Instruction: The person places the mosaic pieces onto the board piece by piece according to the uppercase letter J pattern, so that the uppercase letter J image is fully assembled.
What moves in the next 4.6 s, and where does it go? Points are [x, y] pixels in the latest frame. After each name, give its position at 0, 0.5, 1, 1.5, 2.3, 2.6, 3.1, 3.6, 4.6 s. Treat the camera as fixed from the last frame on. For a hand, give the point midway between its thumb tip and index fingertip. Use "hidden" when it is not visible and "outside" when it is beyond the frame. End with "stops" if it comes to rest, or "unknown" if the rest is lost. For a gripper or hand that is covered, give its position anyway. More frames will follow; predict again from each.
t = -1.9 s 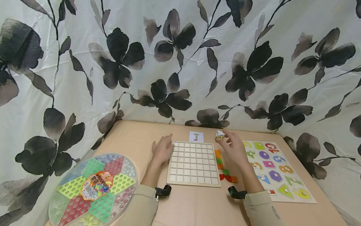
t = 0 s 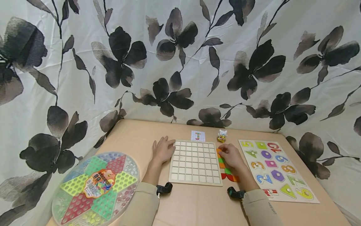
orange square tile: [219, 151] [219, 150] [220, 146] [218, 143] [200, 141] [196, 141] [193, 142] [190, 144] [189, 148]
right hand: [218, 151] [219, 149] [221, 146] [217, 143] [201, 142] [196, 142] [192, 142] [189, 145] [189, 148]

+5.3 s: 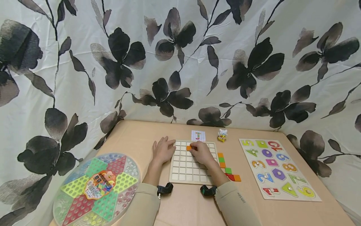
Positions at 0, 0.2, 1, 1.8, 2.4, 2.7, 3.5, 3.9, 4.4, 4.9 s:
right hand: [188, 148] [189, 149] [193, 143] [204, 141] [212, 144] [216, 148] [223, 160] stops

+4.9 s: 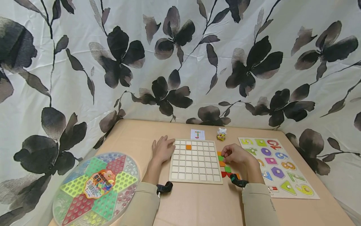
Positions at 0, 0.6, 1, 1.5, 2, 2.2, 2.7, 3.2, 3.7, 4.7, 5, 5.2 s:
green square tile: [221, 159] [221, 159] [221, 159] [221, 159] [220, 152] [219, 149] [212, 146] [204, 146] [200, 145] [195, 147] stops
right hand: [222, 159] [222, 159] [222, 159] [221, 158] [220, 151] [219, 149] [213, 147] [204, 146] [200, 145] [195, 147] stops

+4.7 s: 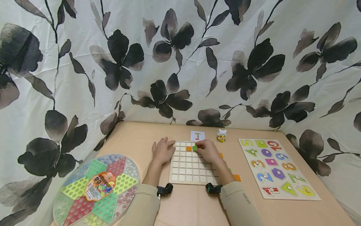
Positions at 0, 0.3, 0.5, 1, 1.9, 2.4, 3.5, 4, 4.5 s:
right hand: [195, 148] [194, 148] [194, 148] [194, 149] [194, 148] [199, 144] [211, 144] [216, 148] [218, 154]

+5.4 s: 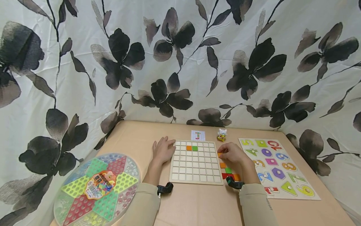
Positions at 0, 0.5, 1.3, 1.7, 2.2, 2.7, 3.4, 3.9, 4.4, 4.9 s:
orange square tile: [220, 154] [221, 155] [219, 152] [215, 150] [208, 147] [204, 146] [202, 146] stops
right hand: [218, 155] [219, 155] [217, 150] [214, 148] [207, 147] [204, 146] [202, 146] [201, 147] stops

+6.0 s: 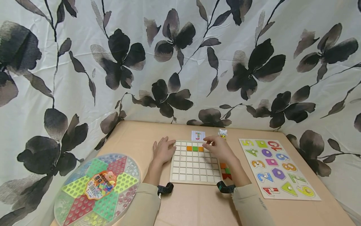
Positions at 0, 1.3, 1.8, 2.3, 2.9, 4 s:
right hand: [202, 144] [227, 159] [235, 174] [236, 178] [235, 177] [234, 176]

